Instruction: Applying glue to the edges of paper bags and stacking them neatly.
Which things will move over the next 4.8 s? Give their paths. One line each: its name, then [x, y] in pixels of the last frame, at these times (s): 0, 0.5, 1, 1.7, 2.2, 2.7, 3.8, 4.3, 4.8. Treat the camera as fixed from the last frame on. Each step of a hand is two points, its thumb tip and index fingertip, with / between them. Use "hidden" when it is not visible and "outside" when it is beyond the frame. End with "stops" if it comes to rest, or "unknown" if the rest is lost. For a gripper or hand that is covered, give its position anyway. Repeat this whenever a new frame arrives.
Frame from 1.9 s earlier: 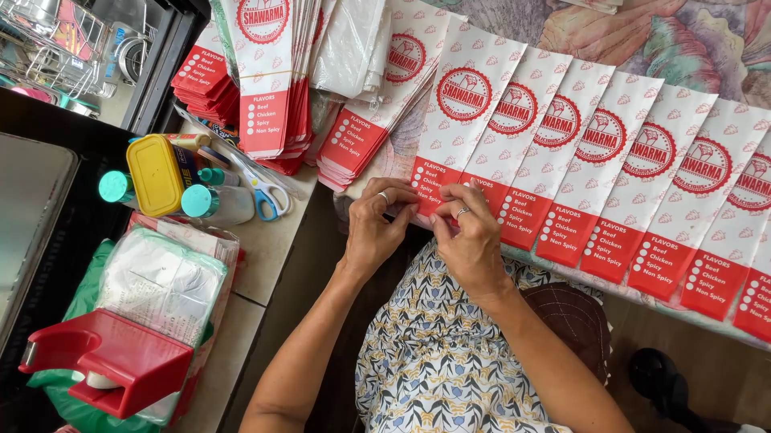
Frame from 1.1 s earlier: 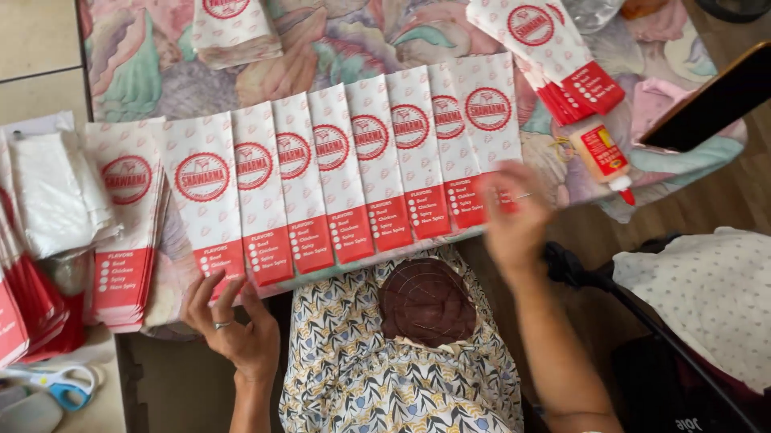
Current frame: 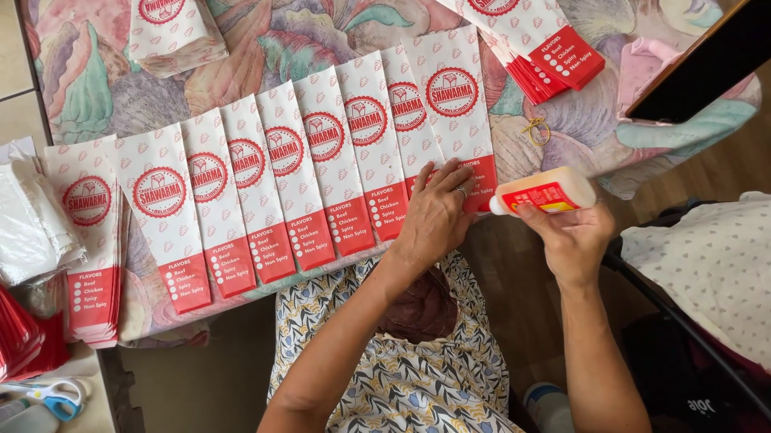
white glue bottle with red nozzle: [542, 195] [528, 200] [533, 199] [545, 201] [555, 201] [515, 205] [519, 209] [482, 213] [487, 212]
left hand: [476, 211]/[476, 180] [470, 223]/[472, 181] [472, 222]/[473, 181] [457, 192]/[471, 183] [461, 194]/[470, 180] [434, 229]/[432, 212] [434, 229]/[432, 211] [415, 212]/[432, 211] [412, 212]/[433, 211]
right hand: [518, 211]/[551, 180] [505, 215]/[536, 187] [516, 215]/[548, 188] [530, 206]/[555, 190] [535, 206]/[569, 184] [497, 217]/[526, 191] [503, 215]/[535, 186] [466, 221]/[496, 189] [472, 218]/[503, 189]

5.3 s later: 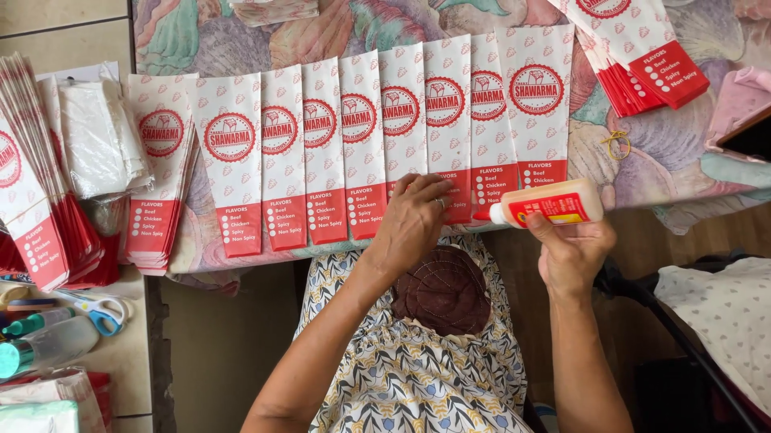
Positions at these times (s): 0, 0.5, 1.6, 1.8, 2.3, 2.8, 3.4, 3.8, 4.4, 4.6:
white glue bottle with red nozzle: [548, 206] [501, 208] [557, 207] [537, 203] [447, 211] [479, 213] [501, 209] [426, 209] [446, 208] [414, 213]
left hand: [447, 213]/[453, 207] [450, 233]/[454, 203] [427, 205]/[448, 197] [405, 207]/[404, 205] [401, 242]/[401, 218] [405, 226]/[404, 217] [368, 214]/[379, 213] [363, 245]/[363, 222] [365, 230]/[363, 220] [359, 226]/[365, 221]
right hand: [524, 215]/[560, 188] [481, 225]/[506, 194] [541, 213]/[563, 200] [526, 212]/[547, 182] [430, 231]/[449, 203] [462, 229]/[486, 198] [481, 216]/[513, 183] [412, 229]/[430, 197] [431, 225]/[452, 194] [402, 232]/[418, 202]

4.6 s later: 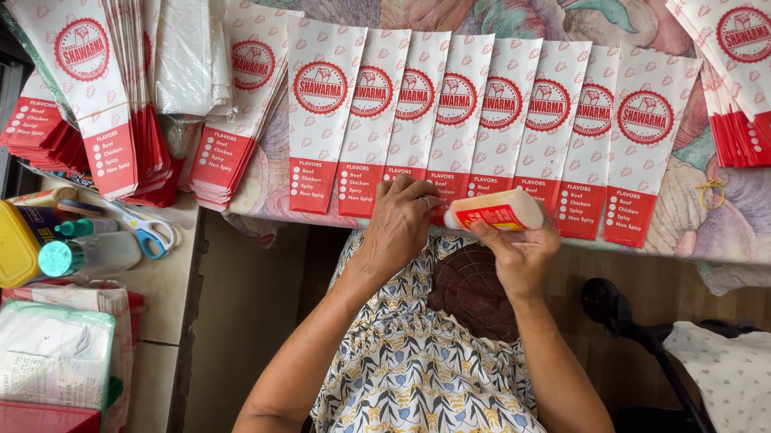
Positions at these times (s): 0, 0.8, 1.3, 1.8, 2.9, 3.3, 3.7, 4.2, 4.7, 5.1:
white glue bottle with red nozzle: [494, 213] [463, 206] [470, 204] [434, 204] [378, 193] [426, 198] [389, 198] [402, 190] [322, 184] [375, 186]
left hand: [433, 212]/[440, 208] [392, 229]/[395, 208] [392, 226]/[394, 206] [379, 205]/[394, 205] [349, 231]/[345, 206] [351, 221]/[350, 206] [329, 205]/[349, 205] [299, 203]/[296, 198] [294, 226]/[297, 197] [294, 219]/[296, 198]
right hand: [475, 229]/[501, 202] [445, 226]/[467, 197] [454, 222]/[475, 195] [417, 224]/[437, 198] [366, 211]/[382, 182] [413, 218]/[430, 188] [375, 216]/[389, 189] [389, 206]/[406, 175] [310, 209]/[322, 180] [363, 206]/[376, 176]

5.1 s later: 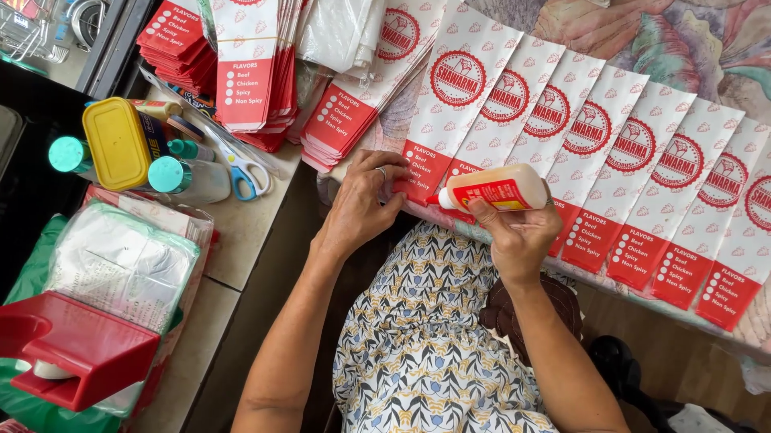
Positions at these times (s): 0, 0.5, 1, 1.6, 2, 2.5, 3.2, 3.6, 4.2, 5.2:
white glue bottle with red nozzle: [494, 190] [456, 183] [666, 268] outside stops
left hand: [400, 199]/[410, 179] [390, 193]/[410, 178] [369, 205]/[394, 196] [694, 310]/[711, 308] [698, 312]/[704, 303] [701, 298]/[687, 298] [690, 285]/[701, 281] [679, 289]/[695, 280] [691, 295]/[700, 277] [674, 287]/[688, 279]
right hand: [473, 206]/[498, 181] [435, 195]/[457, 169] [679, 272]/[689, 266] [752, 318]/outside [725, 318]/[733, 312] [736, 308]/[735, 310] [759, 301]/[763, 311] [754, 302]/[767, 311] [758, 304]/[764, 310] [762, 299]/[767, 305]

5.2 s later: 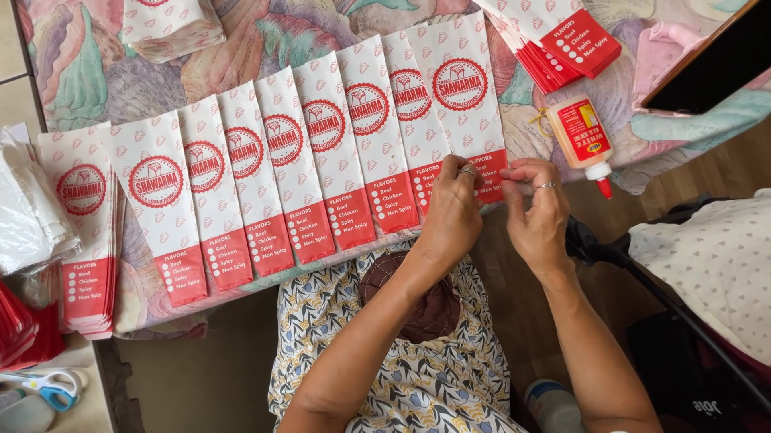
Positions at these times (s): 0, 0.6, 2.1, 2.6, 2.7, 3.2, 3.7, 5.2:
left hand: [476, 198]/[477, 184] [432, 222]/[440, 207] [431, 216]/[429, 214] [442, 217]/[432, 207] [442, 216]/[434, 207] [440, 214]/[434, 204] [432, 211]/[435, 207] [393, 240]/[391, 234]
right hand: [504, 175]/[511, 178] [458, 215]/[453, 198] [462, 197]/[464, 194] [462, 195]/[463, 192] [445, 203]/[459, 192] [460, 198]/[464, 195] [451, 196]/[460, 191] [415, 234]/[410, 231]

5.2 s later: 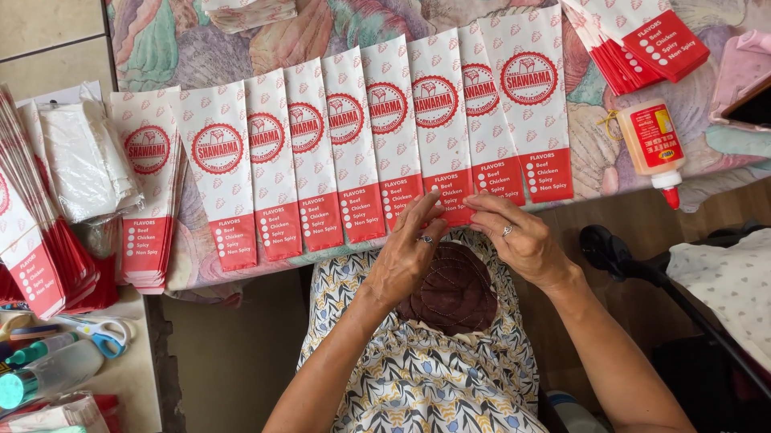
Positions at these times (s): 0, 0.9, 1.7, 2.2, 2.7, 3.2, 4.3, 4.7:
left hand: [446, 228]/[445, 223] [442, 216]/[436, 213] [441, 215]/[439, 202] [444, 213]/[440, 198] [436, 214]/[438, 196] [437, 214]/[437, 193] [396, 240]/[392, 236] [397, 229]/[392, 233]
right hand: [471, 224]/[466, 220] [452, 210]/[472, 199] [452, 210]/[467, 195] [468, 202]/[471, 192] [460, 199]/[468, 191] [465, 202]/[468, 192] [418, 231]/[413, 229] [411, 219]/[416, 222]

